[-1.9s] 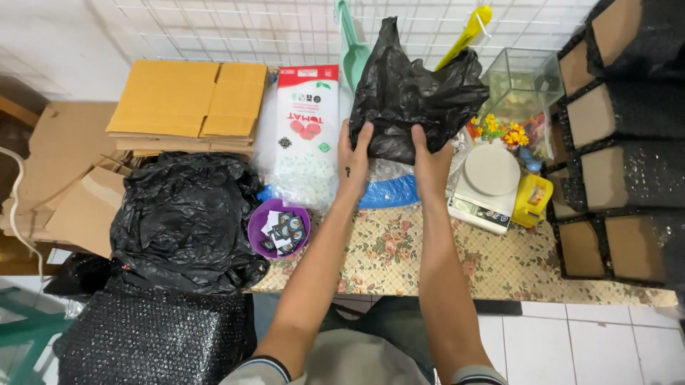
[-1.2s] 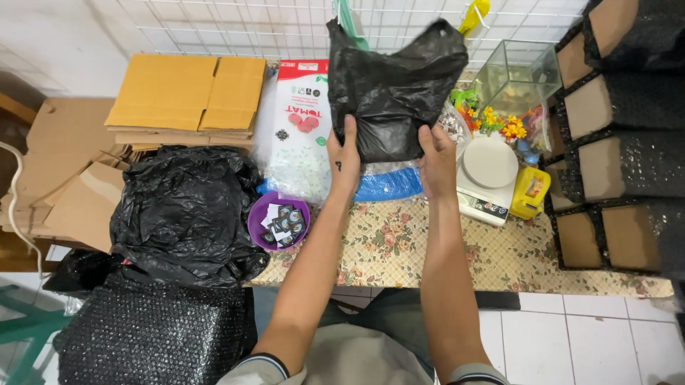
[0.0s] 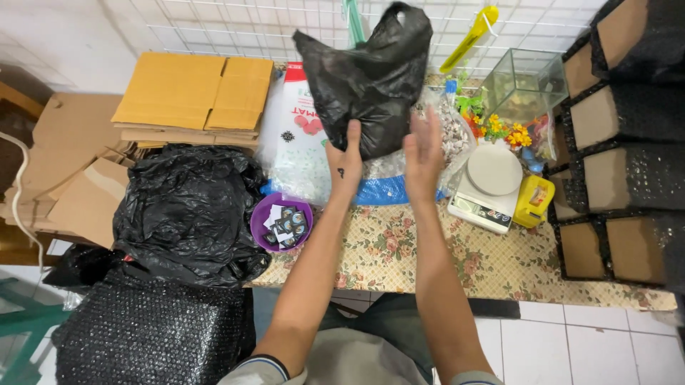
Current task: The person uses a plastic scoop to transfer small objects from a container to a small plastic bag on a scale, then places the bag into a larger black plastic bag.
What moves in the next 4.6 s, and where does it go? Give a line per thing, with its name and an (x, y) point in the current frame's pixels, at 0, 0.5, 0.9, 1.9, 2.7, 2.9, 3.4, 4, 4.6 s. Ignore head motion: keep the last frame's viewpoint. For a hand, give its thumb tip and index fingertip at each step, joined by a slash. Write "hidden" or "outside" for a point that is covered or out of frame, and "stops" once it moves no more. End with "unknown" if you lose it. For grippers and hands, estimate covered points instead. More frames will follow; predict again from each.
small black plastic bag with contents: (369, 91) (384, 105) (375, 103) (404, 103) (434, 94) (420, 98) (410, 107) (401, 111) (406, 120)
left hand: (363, 113)/(354, 120) (365, 113)/(356, 107) (351, 119)/(361, 117) (367, 127)/(373, 135) (366, 120)/(369, 102) (403, 136)/(395, 118) (401, 134)/(398, 120) (383, 130)/(392, 138) (430, 150)/(398, 108)
right hand: (407, 133)/(431, 107) (410, 129)/(415, 112) (396, 136)/(399, 116) (416, 128)/(412, 119) (426, 128)/(424, 126) (405, 133)/(429, 116) (411, 132)/(419, 121) (404, 135)/(398, 127) (402, 143)/(393, 156)

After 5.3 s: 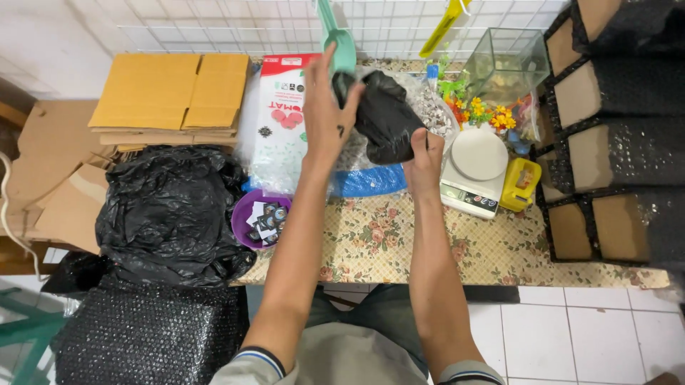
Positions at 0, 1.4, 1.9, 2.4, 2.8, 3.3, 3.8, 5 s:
small black plastic bag with contents: (387, 120) (371, 127) (378, 123) (370, 130) (377, 128) (378, 129) (370, 123) (368, 136)
left hand: (363, 81)/(333, 44) (376, 119)/(374, 127) (370, 122)/(369, 108) (361, 121)/(354, 100) (358, 119)/(359, 101) (372, 125)/(353, 94) (368, 114)/(350, 94) (338, 110)/(355, 111)
right hand: (419, 131)/(419, 154) (379, 136)/(389, 112) (388, 128)/(401, 110) (385, 128)/(382, 113) (393, 123)/(397, 106) (396, 128)/(394, 111) (382, 122)/(390, 109) (389, 132)/(381, 125)

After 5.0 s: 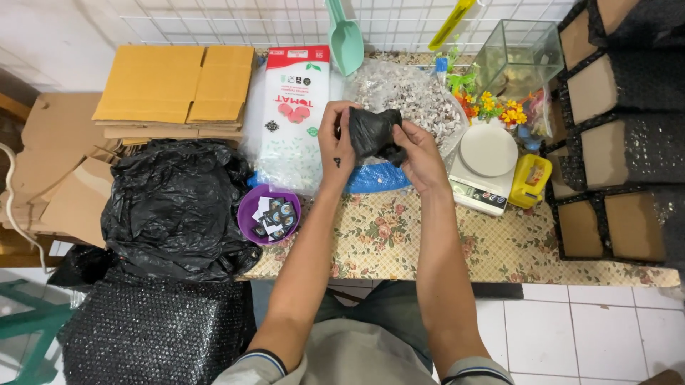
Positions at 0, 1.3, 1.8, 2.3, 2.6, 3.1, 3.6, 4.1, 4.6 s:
small black plastic bag with contents: (372, 130) (368, 110) (378, 113) (381, 110) (375, 115) (374, 127) (437, 141) (487, 159) (483, 166)
left hand: (342, 103)/(359, 104) (359, 116)/(348, 103) (365, 120)/(360, 96) (374, 117)/(358, 94) (368, 117)/(354, 98) (367, 117)/(361, 99) (424, 123)/(417, 110) (484, 146)/(473, 147) (440, 154)/(445, 135)
right hand: (393, 126)/(386, 119) (377, 129)/(390, 102) (400, 115)/(400, 112) (389, 119)/(405, 100) (387, 122)/(390, 104) (387, 128)/(393, 111) (454, 140)/(468, 118) (503, 154)/(506, 155) (462, 154)/(463, 141)

